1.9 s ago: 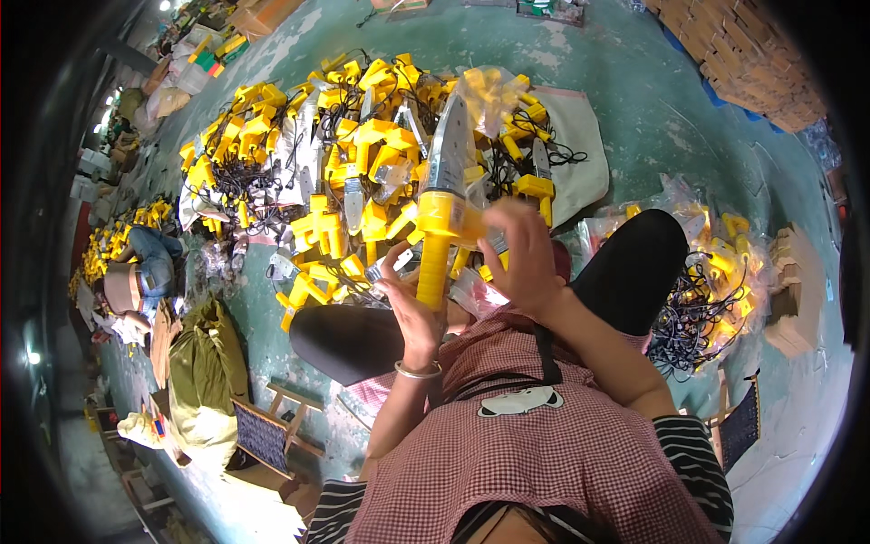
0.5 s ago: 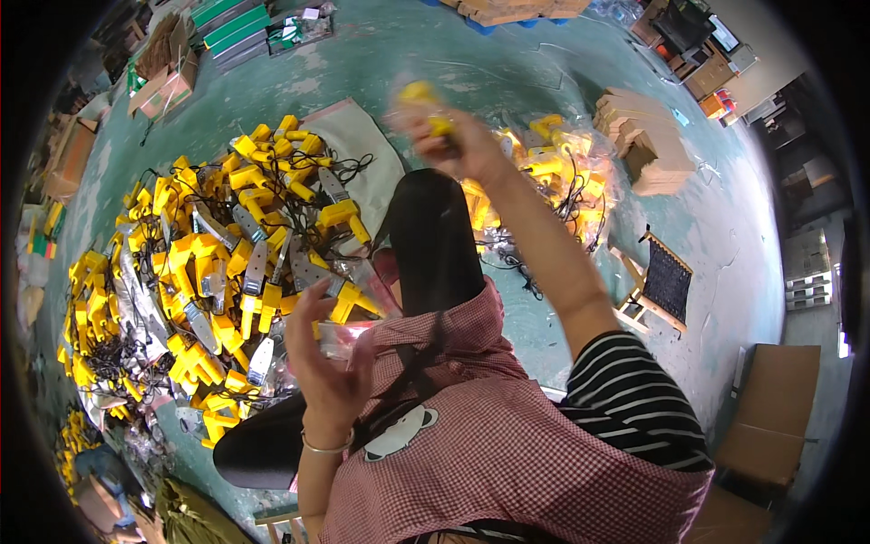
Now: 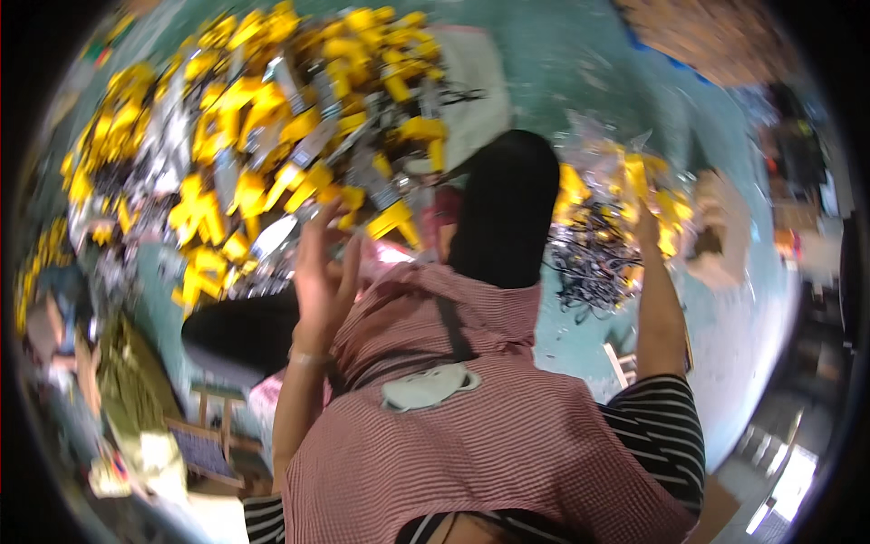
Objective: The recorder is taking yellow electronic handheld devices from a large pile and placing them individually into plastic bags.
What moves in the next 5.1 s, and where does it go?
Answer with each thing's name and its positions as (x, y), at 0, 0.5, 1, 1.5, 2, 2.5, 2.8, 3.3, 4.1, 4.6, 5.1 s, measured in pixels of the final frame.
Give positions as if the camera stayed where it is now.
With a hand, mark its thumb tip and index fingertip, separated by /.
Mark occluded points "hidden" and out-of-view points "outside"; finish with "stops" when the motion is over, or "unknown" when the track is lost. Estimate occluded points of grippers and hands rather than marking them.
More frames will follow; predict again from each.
yellow handheld device with grey blade: (389, 216) (389, 216) (389, 216) (389, 216) (389, 216) (389, 216) (389, 216) (389, 216) (389, 216) (394, 215) (340, 280)
clear plastic bag: hidden hidden hidden (434, 235) (453, 188) (391, 243) (376, 244) (403, 112) (481, 117) (486, 69) (370, 67)
stack of clear bags with red strips: (397, 250) (369, 262) (368, 259) (378, 253) (387, 264) (389, 256) (391, 251) (393, 244) (407, 230) stops
left hand: (351, 243)/(333, 207) (324, 246)/(325, 241) (326, 253)/(326, 248) (337, 254)/(336, 249) (369, 237)/(369, 233) (392, 256)/(393, 250) (341, 258)/(331, 256) (380, 262)/(370, 261) (418, 161)/(413, 160) (390, 184)/(386, 186) (334, 153)/(368, 192)
right hand: (625, 214)/(631, 190) (507, 101)/(502, 87) (427, 240)/(431, 237) (421, 218)/(420, 210) (464, 157)/(478, 137) (404, 236)/(402, 237) (391, 231)/(391, 230) (564, 89)/(555, 71) (503, 82)/(519, 80) (550, 41)/(522, 40) (419, 53)/(377, 71)

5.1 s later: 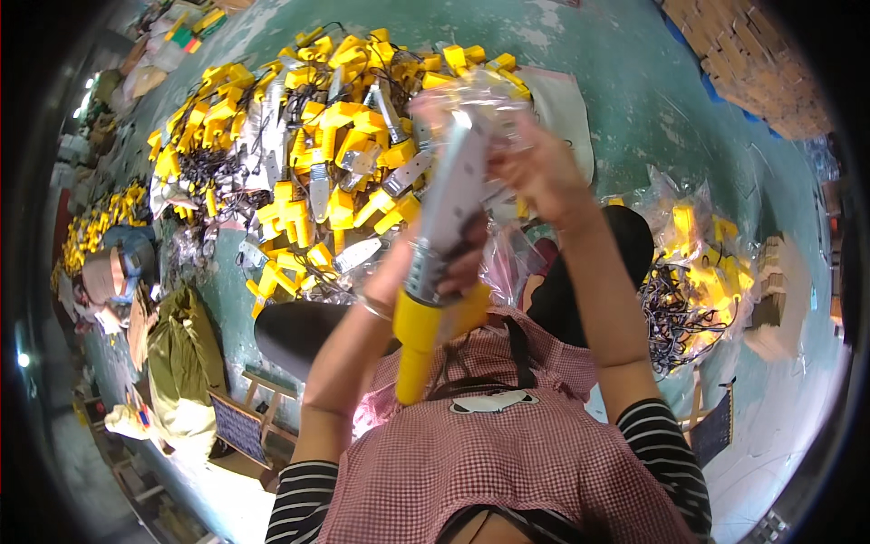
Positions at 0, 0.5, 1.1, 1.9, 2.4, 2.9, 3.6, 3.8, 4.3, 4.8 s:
yellow handheld device with grey blade: (430, 306) (461, 314) (438, 312) (411, 242) (375, 235) (446, 368) (673, 246) (727, 246) (711, 271) hidden
clear plastic bag: (478, 116) (424, 154) (537, 152) (417, 136) (390, 232) (486, 262) (663, 227) (725, 230) (713, 263) hidden
left hand: (441, 193)/(467, 234) (440, 355)/(446, 356) (410, 364)/(402, 327) (336, 311)/(380, 266) (289, 324)/(327, 276) (347, 299)/(350, 290) (620, 327)/(619, 278) (598, 349)/(624, 313) (428, 288)/(420, 287) (454, 293)/(451, 297)
right hand: (523, 110)/(485, 120) (557, 130)/(521, 120) (589, 111)/(590, 96) (493, 249)/(496, 242) (458, 352)/(459, 347) (660, 134)/(605, 159) (632, 302)/(614, 264) (709, 248)/(701, 244) (691, 286)/(706, 285) (557, 225)/(555, 207)

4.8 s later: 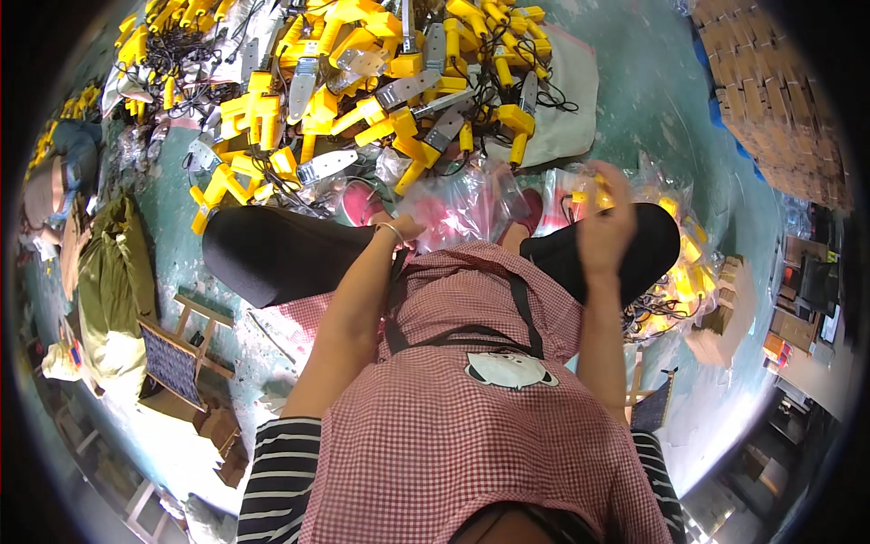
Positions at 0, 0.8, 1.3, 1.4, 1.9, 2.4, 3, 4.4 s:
yellow handheld device with grey blade: (398, 122) (398, 122) (398, 122) (398, 122) (398, 122) (398, 122) (423, 126) (501, 185)
clear plastic bag: hidden (439, 209) (441, 177) (436, 187) (473, 206) (503, 187) (489, 186) (587, 146)
left hand: (427, 224)/(420, 227) (414, 233)/(410, 232) (439, 213)/(434, 211) (430, 214)/(422, 208) (465, 229)/(455, 227) (401, 165)/(392, 153) (394, 152)/(388, 143) (466, 256)/(458, 217)
right hand: (592, 185)/(595, 168) (460, 222)/(462, 213) (445, 218)/(438, 213) (453, 211)/(444, 205) (455, 226)/(456, 222) (524, 185)/(528, 178) (513, 193)/(504, 192) (528, 191)/(525, 161)

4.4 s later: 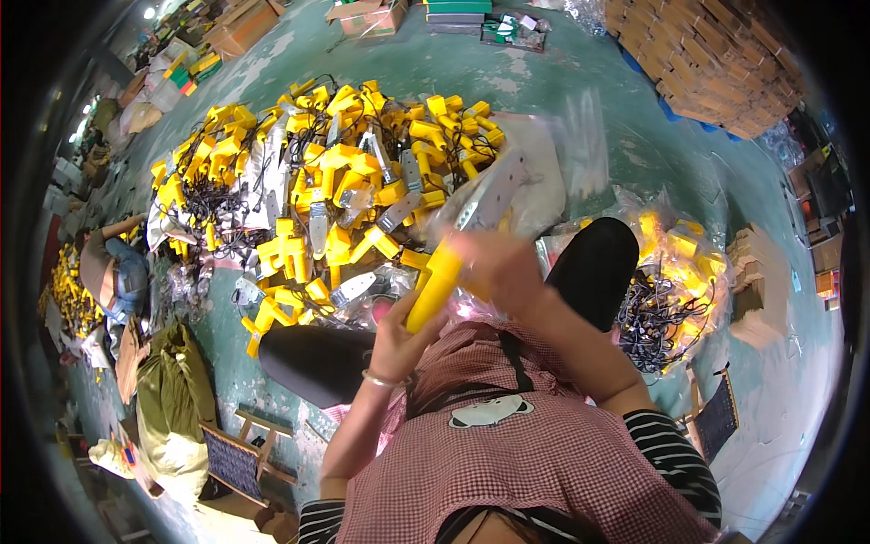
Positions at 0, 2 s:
left hand: (444, 319)/(432, 293) (415, 300)/(414, 298)
right hand: (466, 254)/(453, 234) (643, 209)/(652, 193)

